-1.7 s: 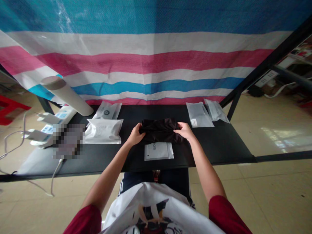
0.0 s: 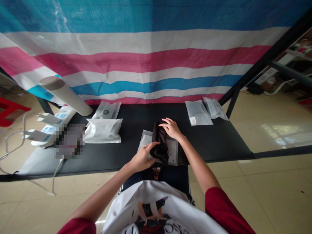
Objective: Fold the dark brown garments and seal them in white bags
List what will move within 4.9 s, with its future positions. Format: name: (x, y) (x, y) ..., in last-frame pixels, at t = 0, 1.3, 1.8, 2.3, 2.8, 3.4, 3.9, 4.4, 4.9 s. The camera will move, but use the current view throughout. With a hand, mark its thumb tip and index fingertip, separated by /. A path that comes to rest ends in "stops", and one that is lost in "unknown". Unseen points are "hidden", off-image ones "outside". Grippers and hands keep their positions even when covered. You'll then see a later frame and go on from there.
dark brown garment: (160, 143) (156, 127) (159, 126) (169, 131) (165, 140) (162, 138) (159, 137) hidden hidden
white zip bag with logo: (156, 147) (158, 147) (149, 143) (144, 136) (145, 134) (152, 131) (156, 123) (154, 125) (156, 134)
left hand: (154, 159)/(159, 144) (158, 150)/(156, 141) (152, 155)/(151, 143) (160, 147)/(153, 143) (153, 143)/(154, 144) (159, 143)/(161, 144) (153, 140)/(154, 138) (153, 138)/(154, 140) (164, 146)/(164, 148)
right hand: (164, 127)/(159, 126) (158, 129)/(158, 126) (162, 128)/(158, 120) (169, 133)/(166, 128) (169, 142)/(167, 138) (160, 132)/(160, 129) (161, 132)/(161, 129) (163, 130)/(162, 128) (161, 138)/(163, 137)

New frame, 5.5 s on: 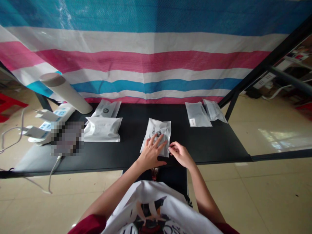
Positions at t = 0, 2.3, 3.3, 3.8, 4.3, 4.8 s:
white zip bag with logo: (156, 137) hidden (234, 144) stops
white zip bag with logo: (102, 129) (102, 129) (134, 164) (139, 162) (149, 138) (150, 139)
left hand: (165, 161)/(168, 142) (136, 148)/(138, 146) (140, 139)/(133, 136) (152, 139)/(153, 141) (155, 118)/(155, 120) (152, 140)/(147, 127)

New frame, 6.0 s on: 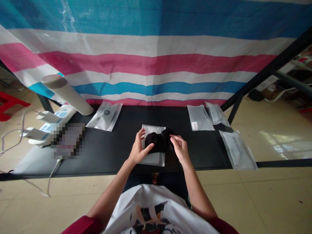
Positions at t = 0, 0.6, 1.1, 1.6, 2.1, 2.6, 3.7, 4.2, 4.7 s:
white zip bag with logo: (154, 148) (156, 161) (156, 161) (156, 161) (156, 161) (156, 161) hidden hidden hidden
dark brown garment: (159, 140) (157, 140) (157, 139) (157, 139) (153, 140) (150, 139) (151, 140) stops
left hand: (152, 144)/(145, 130) (138, 143)/(140, 135) (138, 143)/(142, 135) (141, 146)/(141, 147) (127, 135)/(125, 133) (147, 153)/(139, 139) (122, 141)/(119, 141) (122, 141)/(117, 141) unknown
right hand: (172, 137)/(169, 136) (175, 144)/(175, 140) (176, 141)/(176, 142) (190, 140)/(182, 144) (173, 142)/(172, 138) (167, 147)/(171, 136) (179, 145)/(177, 143) stops

